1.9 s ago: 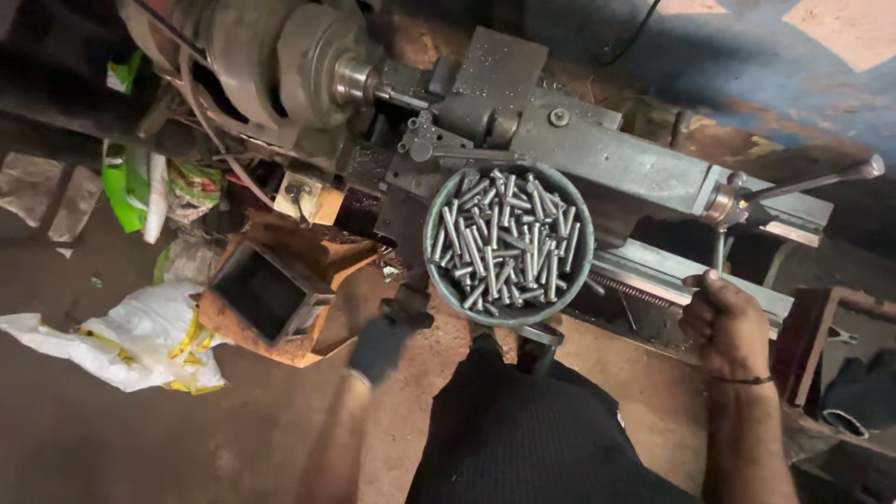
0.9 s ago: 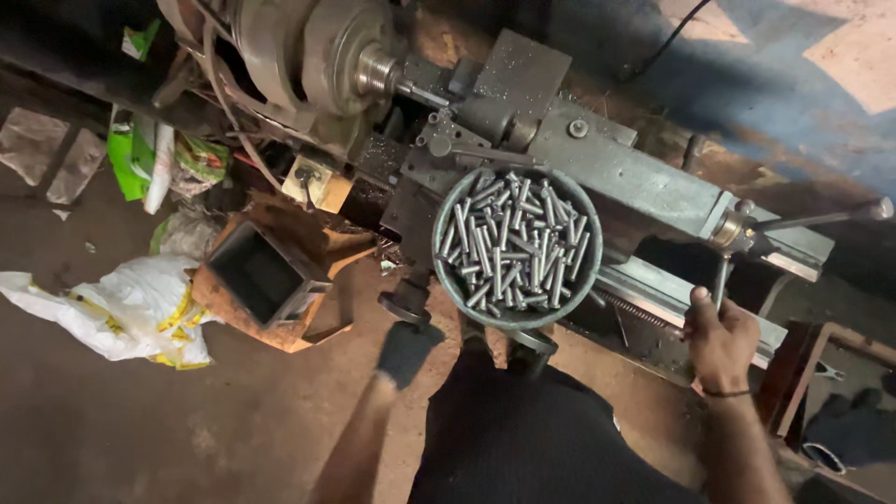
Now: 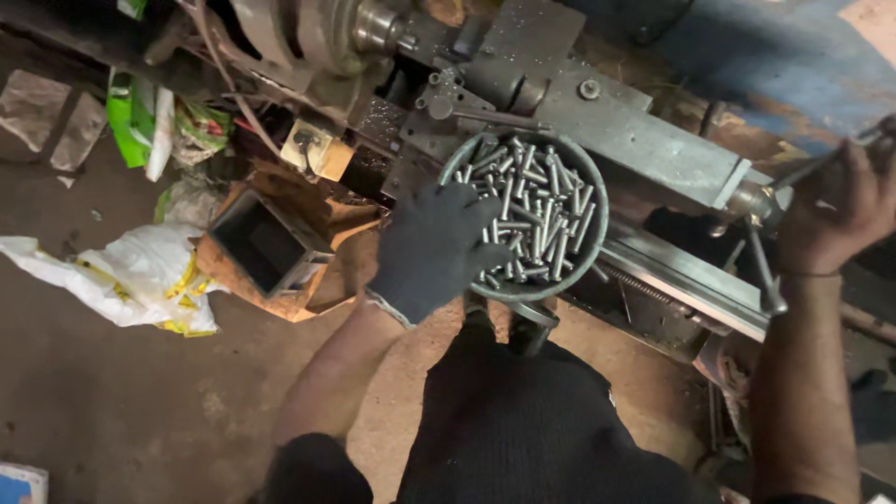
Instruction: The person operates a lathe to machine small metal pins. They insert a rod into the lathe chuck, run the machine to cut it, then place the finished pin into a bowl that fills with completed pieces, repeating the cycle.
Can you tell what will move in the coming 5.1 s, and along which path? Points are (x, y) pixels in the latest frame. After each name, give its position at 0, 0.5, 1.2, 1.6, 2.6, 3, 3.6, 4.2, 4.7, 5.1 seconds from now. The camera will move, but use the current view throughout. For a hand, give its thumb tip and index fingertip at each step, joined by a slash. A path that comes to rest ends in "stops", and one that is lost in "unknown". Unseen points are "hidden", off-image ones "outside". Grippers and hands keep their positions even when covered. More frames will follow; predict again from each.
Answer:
metal pin: hidden (410, 99) (440, 60) (440, 59) (432, 53) (432, 53) (432, 53) hidden hidden hidden
left hand: (505, 258)/(492, 207) (405, 123)/(412, 96) (415, 44)/(432, 48) (413, 47)/(428, 46) (388, 277)/(398, 267) (404, 282)/(374, 260) (358, 250)/(359, 252) (489, 250)/(480, 244) (427, 30)/(430, 6) (424, 45)/(439, 46)
right hand: (824, 171)/(852, 147) (741, 203)/(758, 177) (726, 212)/(727, 213) (874, 306)/(822, 322) (732, 260)/(692, 272) (727, 258)/(690, 270) (765, 160)/(778, 147) (797, 197)/(823, 169) (728, 213)/(739, 198) (727, 213)/(742, 198)

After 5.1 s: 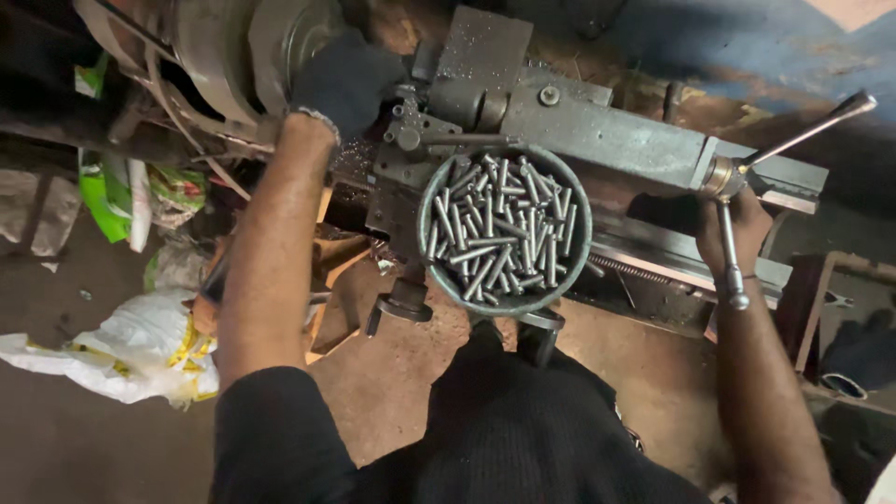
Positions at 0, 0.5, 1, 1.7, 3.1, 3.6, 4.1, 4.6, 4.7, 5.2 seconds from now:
metal pin: hidden hidden hidden hidden hidden (339, 239) (311, 115) (356, 102) (365, 100) (402, 90)
left hand: (380, 83)/(395, 82) (387, 85)/(392, 78) (371, 289)/(377, 301) (399, 311)/(386, 306) (442, 278)/(439, 269) (372, 264)/(361, 257) (338, 117)/(334, 110) (378, 79)/(389, 77) (373, 79)/(386, 77) (375, 75)/(382, 71)
right hand: (704, 192)/(716, 175) (866, 235)/(805, 274) (716, 221)/(679, 243) (712, 224)/(674, 239) (767, 144)/(813, 120) (739, 151)/(753, 120) (702, 186)/(723, 173) (698, 190)/(705, 179) (698, 189)/(698, 183) (843, 278)/(798, 296)

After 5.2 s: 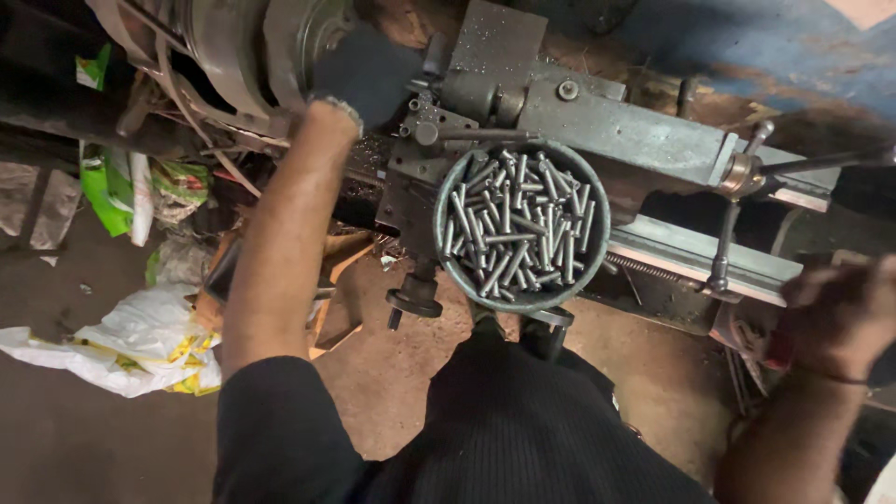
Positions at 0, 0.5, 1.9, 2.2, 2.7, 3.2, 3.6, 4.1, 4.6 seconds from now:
spoked tailstock handle: (745, 175) (746, 177) (743, 174) (749, 174) (754, 178) (765, 181) (750, 177) stops
metal pin: hidden hidden hidden hidden hidden (423, 190) (403, 69) (406, 76) (408, 81)
left hand: (396, 67)/(403, 64) (387, 288)/(392, 301) (367, 288)/(399, 299) (378, 290)/(382, 300) (516, 275)/(492, 234) (454, 232)/(453, 198) (410, 101)/(405, 90) (401, 74)/(411, 76) (396, 92)/(397, 81)
right hand: (866, 276)/(818, 294) (734, 236)/(698, 252) (710, 239)/(698, 252) (722, 162)/(733, 162) (814, 136)/(833, 108) (780, 165)/(791, 137) (729, 203)/(720, 200) (727, 196)/(721, 194) (851, 248)/(797, 272)

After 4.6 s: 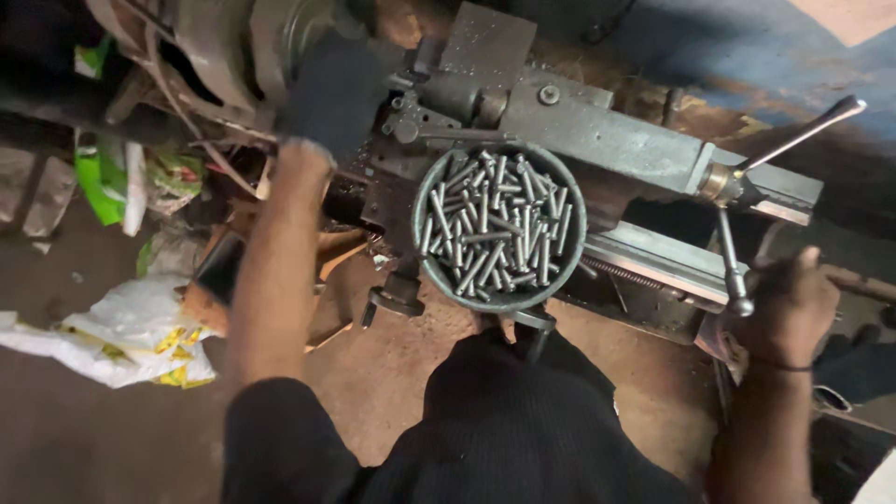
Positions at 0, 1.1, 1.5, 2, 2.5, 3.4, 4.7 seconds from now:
left hand: (372, 89)/(374, 79) (400, 306)/(398, 308) (405, 315)/(374, 298) (358, 297)/(392, 301) (340, 277)/(332, 269) (380, 99)/(384, 78) (383, 71)/(394, 73)
right hand: (817, 260)/(766, 282) (697, 191)/(691, 192) (703, 203)/(702, 202) (719, 231)/(725, 233) (787, 153)/(783, 137) (717, 178)/(721, 157) (719, 188)/(713, 174)

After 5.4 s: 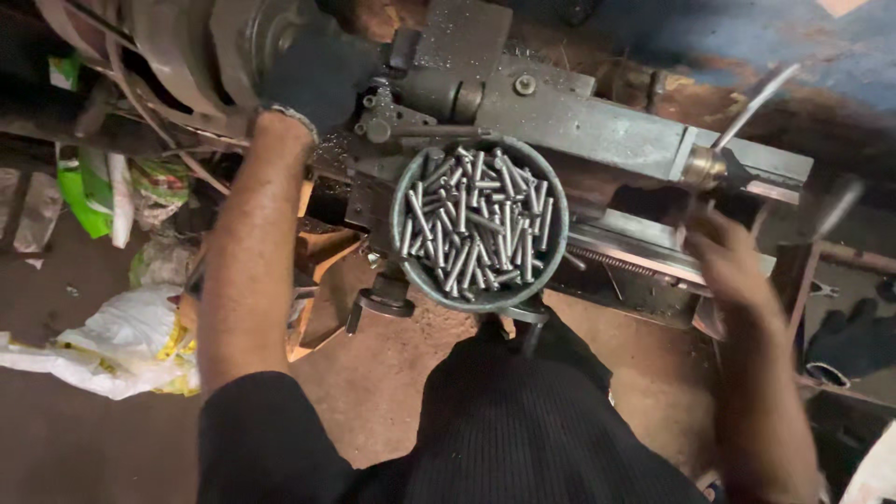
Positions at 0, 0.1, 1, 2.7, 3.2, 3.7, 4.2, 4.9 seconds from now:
metal pin: hidden hidden hidden hidden hidden (349, 50) (357, 63) (365, 77)
left hand: (352, 71)/(368, 65) (350, 72)/(367, 65) (349, 290)/(361, 300) (318, 291)/(315, 279) (499, 242)/(498, 231) (353, 37)/(346, 21) (355, 71)/(375, 63) (335, 129)/(335, 119)
right hand: (703, 234)/(702, 218) (772, 284)/(770, 271) (829, 48)/(824, 52) (668, 218)/(674, 223) (803, 99)/(872, 57) (726, 151)/(739, 117) (693, 182)/(695, 166) (836, 212)/(792, 200)

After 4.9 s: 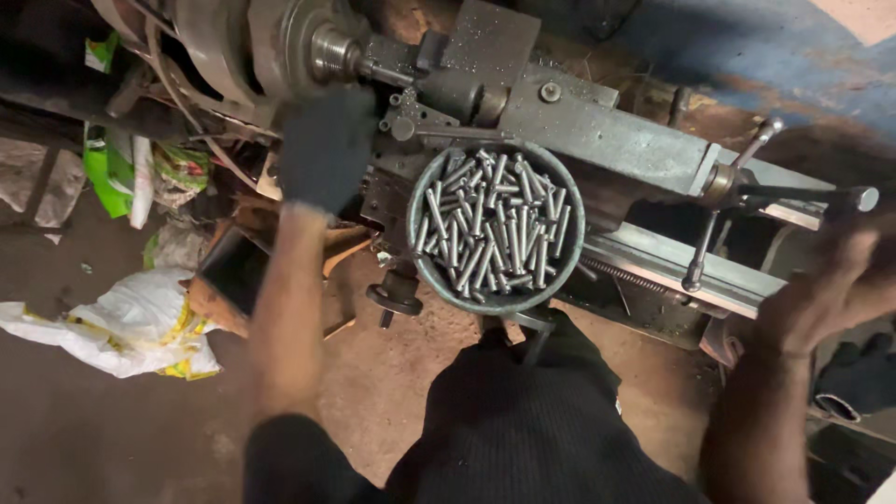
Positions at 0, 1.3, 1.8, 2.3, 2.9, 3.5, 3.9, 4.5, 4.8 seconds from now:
spoked tailstock handle: (728, 188) (721, 192) (701, 201) (725, 186) (726, 192) (735, 190) (734, 189) (727, 193) (726, 191)
left hand: (362, 122)/(362, 113) (399, 321)/(363, 305) (351, 300)/(382, 316) (383, 260)/(374, 260) (482, 283)/(486, 263) (400, 68)/(413, 59) (400, 77)/(421, 69) (357, 138)/(351, 119) (361, 276)/(377, 300)
right hand: (859, 236)/(813, 222) (863, 121)/(827, 138) (750, 231)/(787, 202) (801, 118)/(820, 104) (724, 193)/(735, 164) (714, 208)/(708, 197) (718, 209)/(710, 200) (850, 260)/(821, 258) (867, 122)/(844, 123)

